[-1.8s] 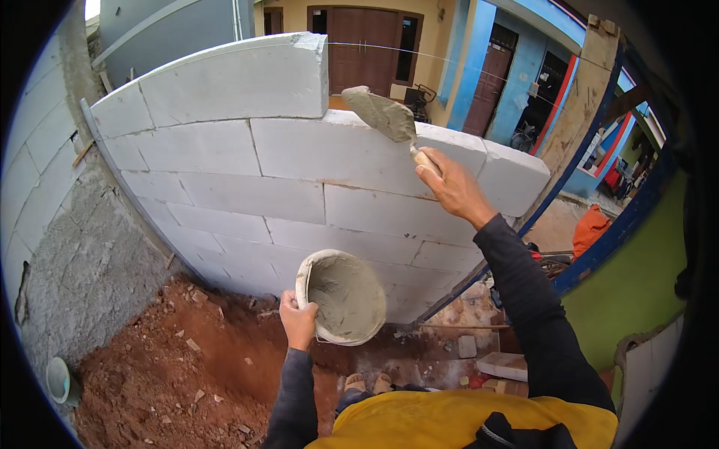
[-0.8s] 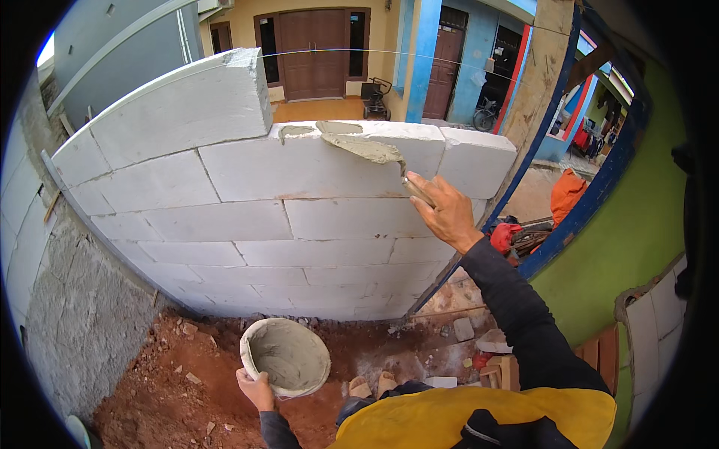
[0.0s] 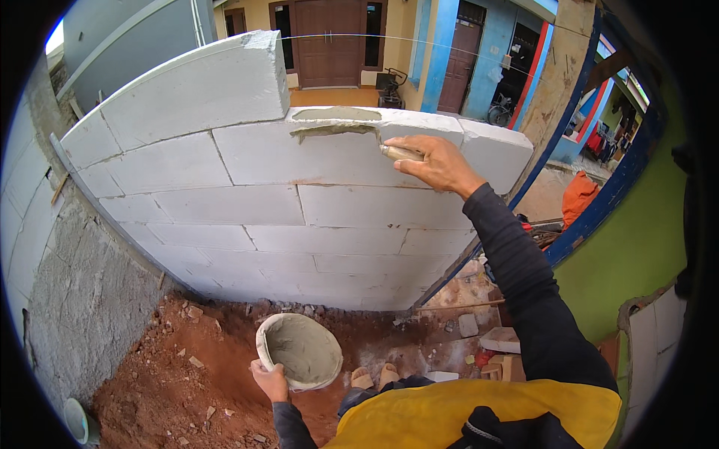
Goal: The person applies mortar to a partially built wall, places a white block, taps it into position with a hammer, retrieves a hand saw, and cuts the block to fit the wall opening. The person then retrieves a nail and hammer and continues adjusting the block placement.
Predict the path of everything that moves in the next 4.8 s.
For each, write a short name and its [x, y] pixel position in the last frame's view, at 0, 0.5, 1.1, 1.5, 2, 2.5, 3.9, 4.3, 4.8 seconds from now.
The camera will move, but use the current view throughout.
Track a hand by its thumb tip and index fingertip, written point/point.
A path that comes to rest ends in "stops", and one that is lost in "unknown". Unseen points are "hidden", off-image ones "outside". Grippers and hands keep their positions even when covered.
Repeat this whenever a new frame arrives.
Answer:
mortar bucket: [300, 351] [303, 342] [337, 298] [334, 285] [321, 309] [299, 331] [347, 319] [351, 309] [319, 317]
trowel with wooden handle: [354, 135] [425, 170] [347, 329] [369, 310] [472, 136] [446, 134] [360, 312] [373, 327] [526, 159]
left hand: [278, 367]/[268, 365] [279, 355]/[270, 351] [306, 304]/[300, 295] [298, 293]/[289, 288] [288, 319]/[279, 315] [273, 345]/[265, 342] [314, 327]/[307, 322] [316, 315]/[309, 310] [285, 328]/[276, 323]
right hand: [400, 166]/[391, 143] [445, 223]/[448, 196] [376, 343]/[369, 332] [408, 323]/[395, 333] [484, 185]/[488, 159] [462, 184]/[462, 159] [384, 345]/[378, 336] [406, 335]/[391, 339] [524, 204]/[532, 185]

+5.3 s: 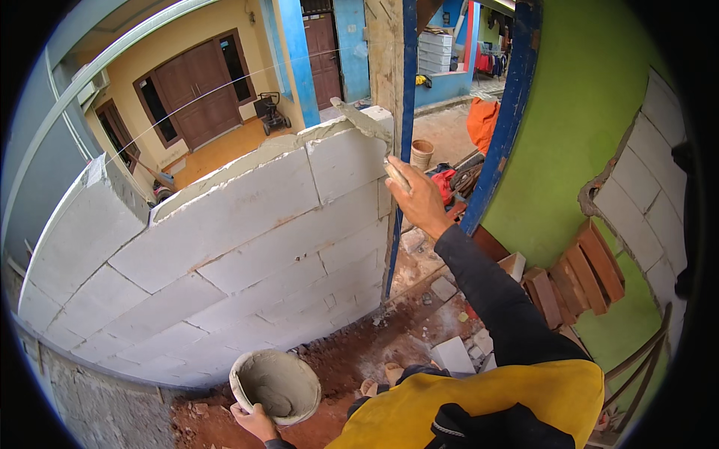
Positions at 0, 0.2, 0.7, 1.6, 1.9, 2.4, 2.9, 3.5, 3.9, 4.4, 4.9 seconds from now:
mortar bucket: [275, 387] [277, 382] [284, 382] [291, 338] [274, 332] [274, 364] [276, 380] [282, 376] [282, 385] [270, 382] [285, 365]
trowel with wooden handle: [372, 131] [345, 158] [383, 132] [310, 364] [312, 347] [396, 123] [401, 150] [328, 137] [265, 188] [284, 357] [311, 383]
left hand: [257, 407]/[248, 406] [258, 406]/[249, 404] [264, 402]/[253, 397] [267, 356]/[258, 352] [247, 356]/[237, 352] [249, 386]/[239, 383] [259, 401]/[246, 398] [263, 401]/[254, 400] [267, 408]/[259, 409] [256, 401]/[247, 401] [264, 378]/[256, 376]
right hand: [390, 182]/[389, 157] [380, 201]/[374, 177] [397, 181]/[399, 159] [337, 366]/[332, 358] [358, 335]/[346, 354] [408, 174]/[412, 150] [409, 206]/[418, 178] [346, 178]/[346, 147] [304, 240]/[294, 206] [330, 352]/[308, 342] [338, 384]/[324, 374]

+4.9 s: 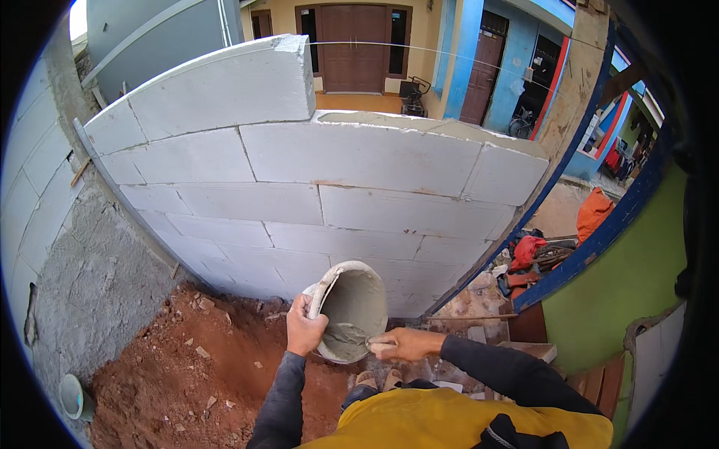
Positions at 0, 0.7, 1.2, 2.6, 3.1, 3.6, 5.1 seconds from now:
mortar bucket: [347, 311] [306, 303] [301, 312] [272, 335] [275, 335] [272, 339] [322, 330]
trowel with wooden handle: [354, 340] [491, 225] [541, 176] [555, 183] [555, 164] [570, 179] [388, 327]
left hand: [319, 312]/[313, 305] [280, 315]/[272, 307] [286, 322]/[273, 312] [255, 342]/[243, 337] [257, 341]/[245, 335] [254, 347]/[242, 342] [296, 334]/[290, 325]
right hand: [379, 355]/[369, 340] [537, 255]/[507, 250] [575, 188]/[553, 179] [585, 205]/[568, 201] [585, 180]/[566, 176] [593, 203]/[581, 203] [420, 339]/[422, 350]

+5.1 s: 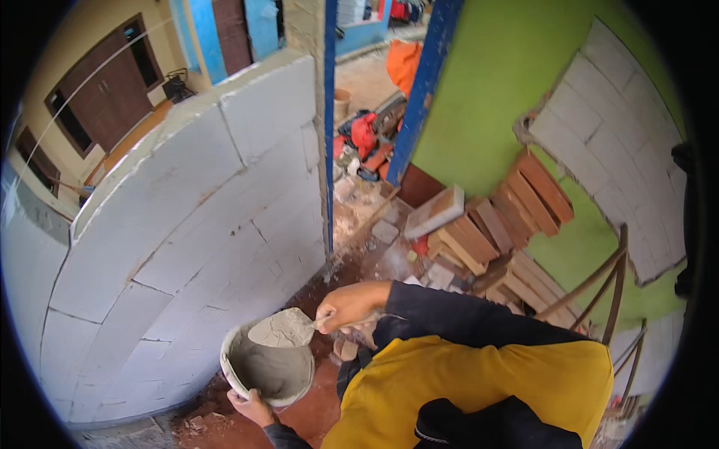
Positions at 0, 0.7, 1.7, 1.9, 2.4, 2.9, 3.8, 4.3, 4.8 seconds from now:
mortar bucket: [267, 364] [375, 330] [452, 365] stops
trowel with wooden handle: [298, 328] [376, 348] [447, 363] stops
hand saw with orange handle: hidden [418, 315] [418, 315] [419, 316] [414, 310] [412, 309] [392, 281] stops
hatchet hammer with wooden handle: hidden [443, 342] [443, 342] [443, 342] [447, 353] [454, 394] [437, 403] stops
short white block offcut: hidden [451, 331] [451, 331] [451, 331] [451, 331] [451, 331] [451, 331] [447, 341] [449, 349]
left hand: [254, 394]/[243, 392] [351, 325]/[344, 319] [384, 323]/[384, 307] [387, 326]/[387, 305] [384, 324]/[381, 313] [396, 329]/[392, 327] [395, 287]/[388, 283] [385, 292]/[377, 292] [390, 292]/[381, 295]
right hand: [327, 325]/[341, 326] [411, 335]/[400, 338] [436, 392]/[431, 396] [430, 392]/[420, 391] [429, 361]/[427, 366] [459, 390]/[465, 396] [438, 359]/[433, 369] [442, 356]/[435, 360] [449, 359]/[443, 365]

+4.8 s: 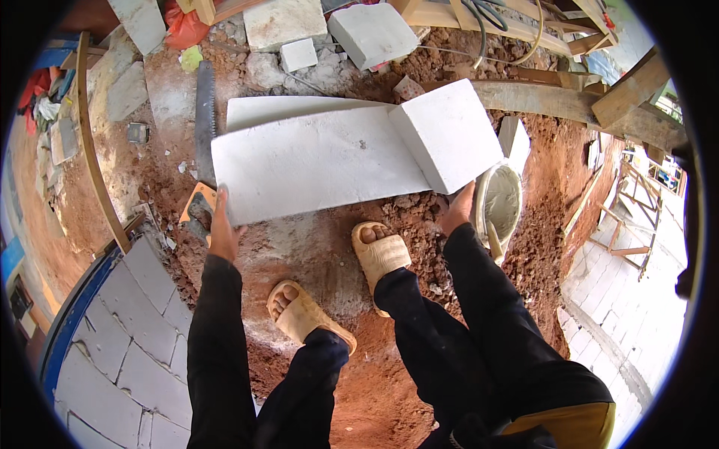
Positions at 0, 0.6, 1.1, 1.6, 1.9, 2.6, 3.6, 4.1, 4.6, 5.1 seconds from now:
long white block: [335, 159] [337, 179] [360, 291] hidden hidden hidden hidden hidden hidden hidden
short white block offcut: [448, 135] [390, 57] [390, 57] [390, 57] [390, 57] hidden hidden hidden hidden hidden
left hand: [219, 189]/[227, 189] [213, 232]/[226, 238] [244, 322]/[261, 313] unknown
right hand: [474, 174]/[462, 175] [392, 169]/[360, 112] [501, 291]/[491, 240] unknown

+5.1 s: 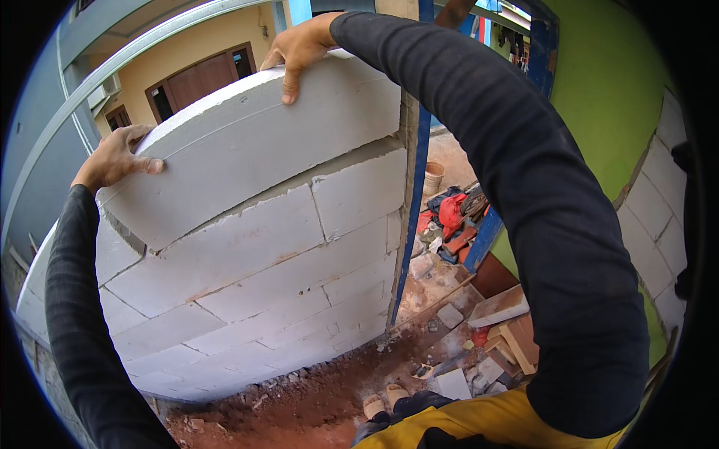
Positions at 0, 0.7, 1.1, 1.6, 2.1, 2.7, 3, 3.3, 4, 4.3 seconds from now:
long white block: [249, 146] [260, 151] [260, 153] [261, 148] [265, 148] [269, 146] [251, 154] [243, 157] [272, 145] [266, 147]
left hand: [166, 173]/[151, 131] [169, 167]/[160, 134] [169, 165]/[162, 131] [172, 160]/[166, 131] [174, 159]/[166, 131] [177, 155]/[167, 133] [180, 148]/[170, 129] [153, 135]/[135, 115] [159, 245]/[138, 235] [160, 240]/[142, 233]
right hand: [291, 105]/[270, 81] [296, 111]/[280, 85] [293, 112]/[279, 89] [331, 79]/[330, 62] [355, 72]/[347, 48] [411, 66]/[405, 58] [413, 57]/[414, 56] [367, 93]/[348, 54] [367, 99]/[354, 81] [368, 102]/[347, 71]

